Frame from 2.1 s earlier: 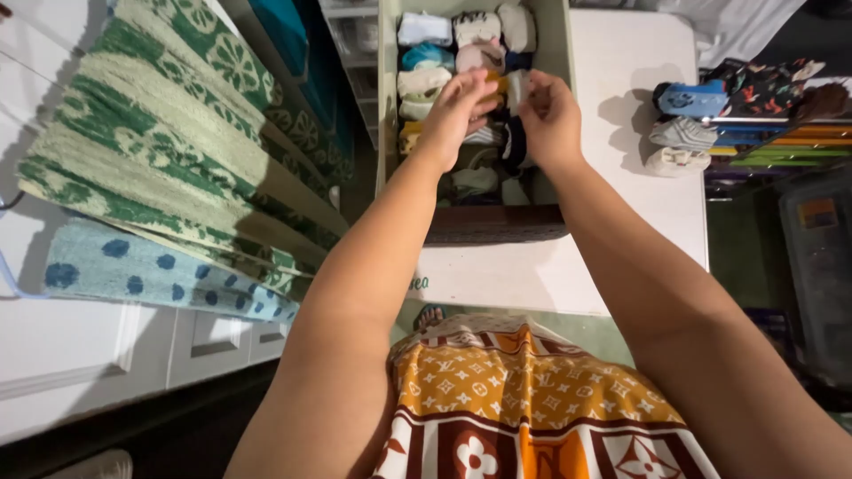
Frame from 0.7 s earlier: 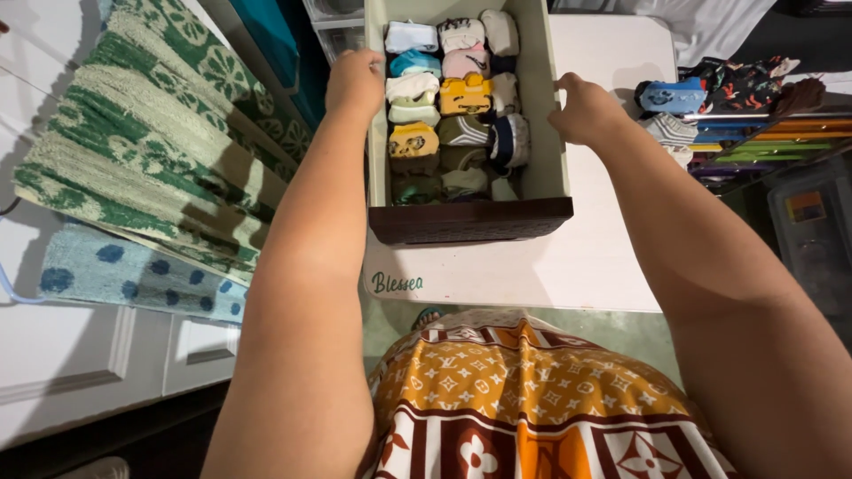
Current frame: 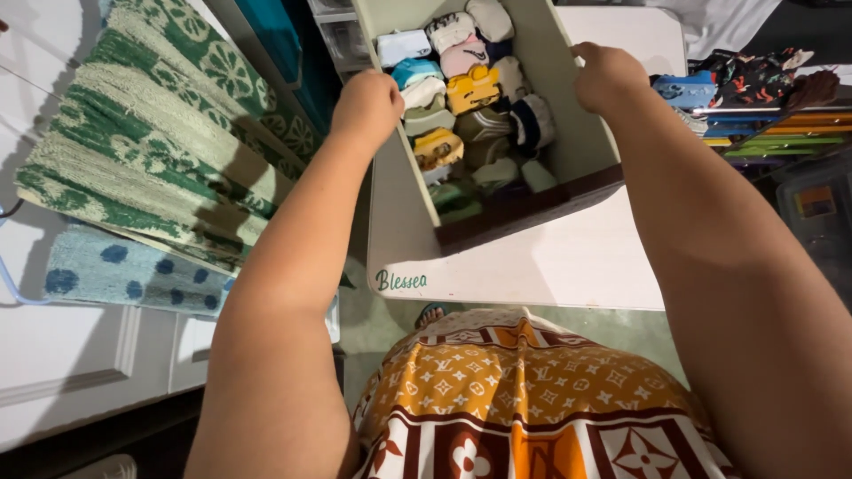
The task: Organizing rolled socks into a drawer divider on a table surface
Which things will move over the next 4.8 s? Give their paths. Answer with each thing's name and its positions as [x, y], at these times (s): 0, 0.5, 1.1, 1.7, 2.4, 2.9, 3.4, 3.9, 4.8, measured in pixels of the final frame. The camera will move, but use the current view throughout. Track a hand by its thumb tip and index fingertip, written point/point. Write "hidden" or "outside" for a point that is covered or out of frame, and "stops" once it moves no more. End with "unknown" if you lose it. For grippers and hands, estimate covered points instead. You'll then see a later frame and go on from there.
pale green drawer with dark brown front: [479, 106] [489, 113] [488, 117] [452, 97] [467, 96] [471, 83] [467, 88] [482, 110] [503, 123]
left hand: [392, 92]/[384, 109] [383, 120]/[409, 116] [365, 107]/[376, 123] [407, 142]/[404, 158] [461, 66]/[457, 55] [428, 9]/outside [379, 30]/[387, 12] [390, 64]/[369, 67] [420, 74]/[418, 36]
right hand: [591, 75]/[576, 49] [589, 96]/[593, 54] [540, 153]/[574, 191] [571, 112]/[577, 72] [547, 117]/[580, 105] [531, 150]/[526, 151] [521, 144]/[541, 143] [583, 104]/[590, 82] [602, 82]/[605, 56]

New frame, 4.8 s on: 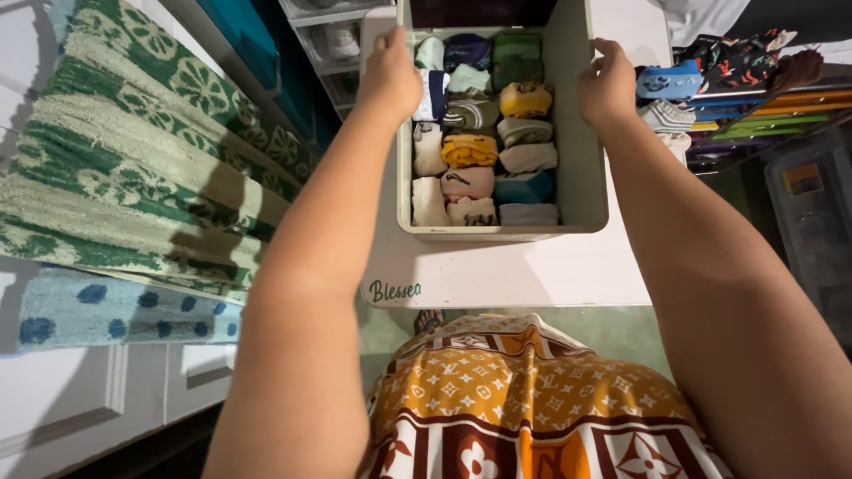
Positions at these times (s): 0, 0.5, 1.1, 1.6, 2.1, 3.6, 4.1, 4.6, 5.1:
blue patterned rolled socks: [668, 81] [668, 81] [668, 81] [668, 81] [668, 81] [700, 66] [714, 49] outside [520, 13]
left hand: [408, 71]/[403, 32] [406, 85]/[419, 40] [417, 85]/[421, 61] [404, 96]/[420, 64] [423, 83]/[422, 53] [699, 14]/[658, 47] outside/[663, 27] outside outside
right hand: [595, 70]/[597, 42] [598, 71]/[595, 42] [596, 72]/[597, 42] [597, 75]/[599, 45] [591, 69]/[616, 44] [784, 50]/[748, 58] [817, 39]/[766, 47] outside [640, 13]/[569, 10]

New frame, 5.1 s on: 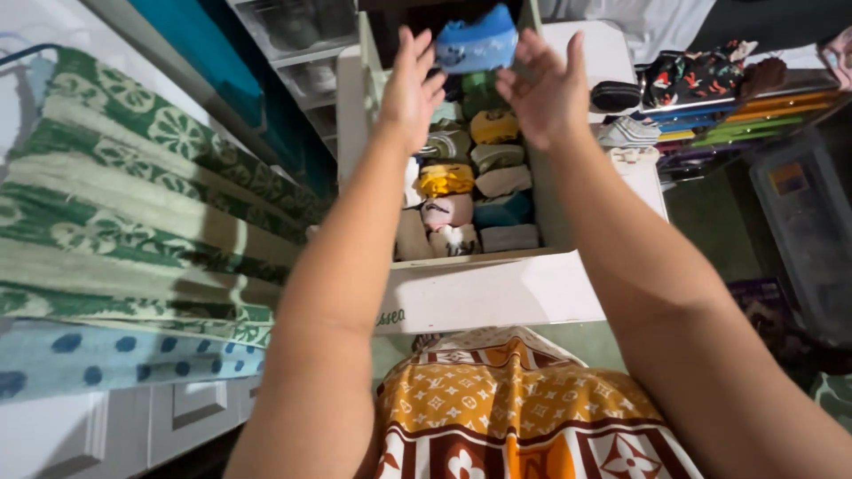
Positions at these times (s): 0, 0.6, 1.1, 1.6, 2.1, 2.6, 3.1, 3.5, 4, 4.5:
blue patterned rolled socks: [477, 43] [467, 98] [455, 91] [476, 87] [495, 86] [488, 90] [482, 90] [458, 106] [460, 105] [454, 117]
left hand: [399, 36]/[427, 32] [444, 94]/[439, 95] [459, 100]/[433, 72] [453, 100]/[465, 80] [472, 111]/[470, 89] [461, 106]/[461, 106] [458, 103]/[463, 106] [457, 119]/[449, 96] [459, 107]/[453, 110] [449, 101]/[445, 107]
right hand: [585, 37]/[521, 38] [497, 87]/[485, 85] [470, 117]/[479, 90] [466, 114]/[474, 90] [498, 88]/[490, 89] [491, 91]/[486, 95] [473, 108]/[491, 89] [485, 109]/[484, 78] [470, 106]/[472, 87] [461, 115]/[461, 98]

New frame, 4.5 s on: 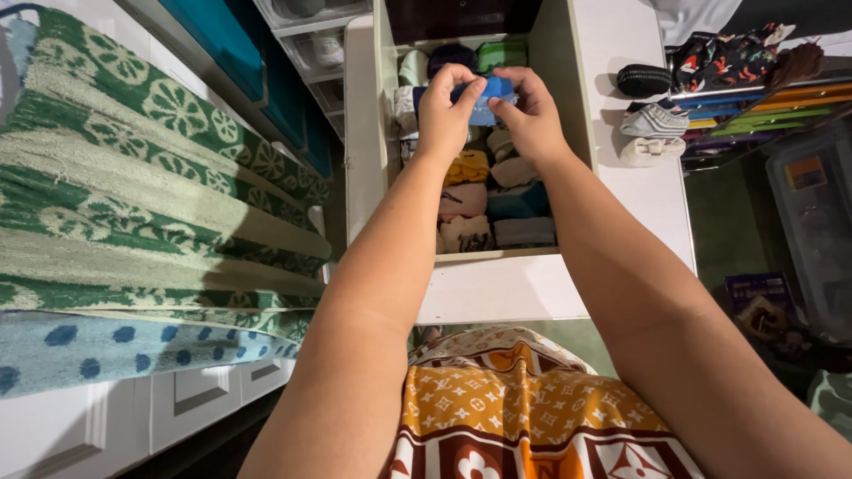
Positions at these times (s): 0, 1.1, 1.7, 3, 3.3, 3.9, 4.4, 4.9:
blue patterned rolled socks: [487, 98] [489, 89] [523, 41] [476, 77] [475, 80] [476, 80] [484, 86] [484, 86]
left hand: [480, 80]/[475, 86] [479, 73]/[464, 59] [491, 46]/[481, 53] [441, 75]/[460, 57] [440, 84]/[455, 80] [447, 85]/[454, 74] [500, 19]/outside [644, 35]/[653, 7]
right hand: [493, 96]/[493, 77] [506, 86]/[521, 85] [554, 48]/[558, 46] [497, 76]/[492, 69] [498, 81]/[489, 77] [495, 87]/[489, 77] [520, 41]/outside [682, 48]/[712, 11]

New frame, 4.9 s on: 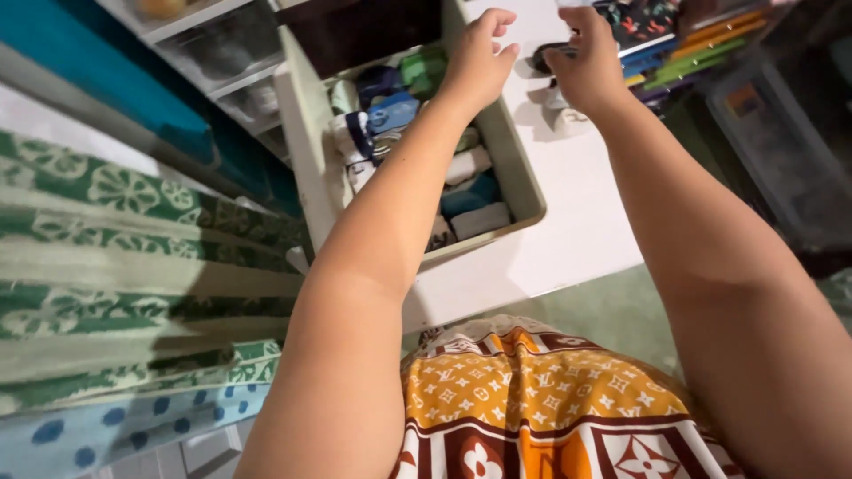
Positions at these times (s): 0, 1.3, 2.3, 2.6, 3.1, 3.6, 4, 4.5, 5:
gray and white striped rolled socks: [555, 101] [597, 79] [587, 5] outside [384, 108] [391, 130] stops
left hand: [514, 45]/[514, 20] [586, 44]/[554, 67] [563, 22]/outside [466, 15]/outside [377, 127]/[363, 108] [400, 141]/[386, 120] [405, 144]/[387, 126] [404, 137]/[389, 120] [400, 132]/[388, 119]
right hand: [550, 50]/[565, 12] [635, 59]/[607, 82] [661, 13]/outside outside [420, 95]/[417, 81] [408, 120]/[406, 108] [416, 116]/[410, 105] [427, 109]/[425, 117] [456, 89]/[460, 104]

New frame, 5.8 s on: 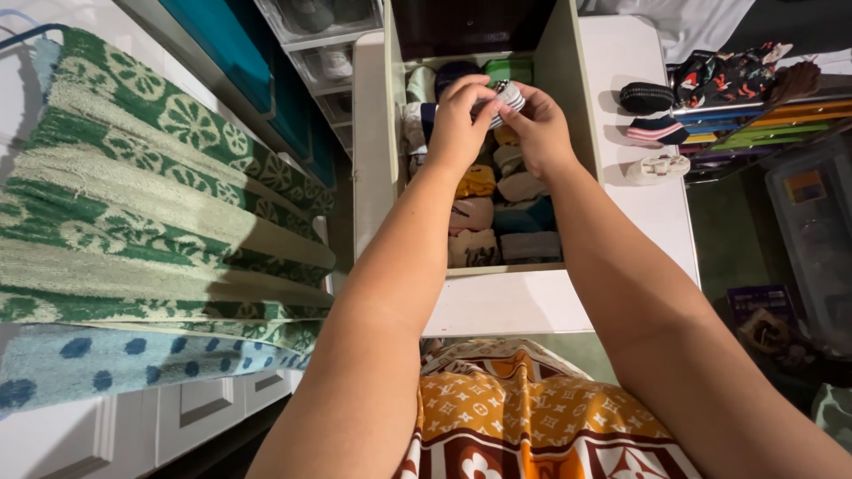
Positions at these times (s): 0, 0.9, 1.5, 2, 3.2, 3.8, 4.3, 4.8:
gray and white striped rolled socks: [503, 102] [504, 109] [504, 102] [501, 92] [500, 83] [502, 87] [498, 73] [497, 61]
left hand: [498, 102]/[496, 101] [505, 108]/[503, 111] [496, 92]/[490, 77] [498, 89]/[488, 79] [496, 86]/[484, 75] [491, 84]/[485, 79] [481, 83]/[474, 78] [480, 81]/[468, 72]
right hand: [501, 104]/[504, 88] [502, 117]/[499, 101] [497, 113]/[505, 93] [518, 88]/[513, 80] [524, 81]/[514, 86] [520, 89]/[521, 94] [528, 85]/[541, 80] [572, 70]/[536, 60]

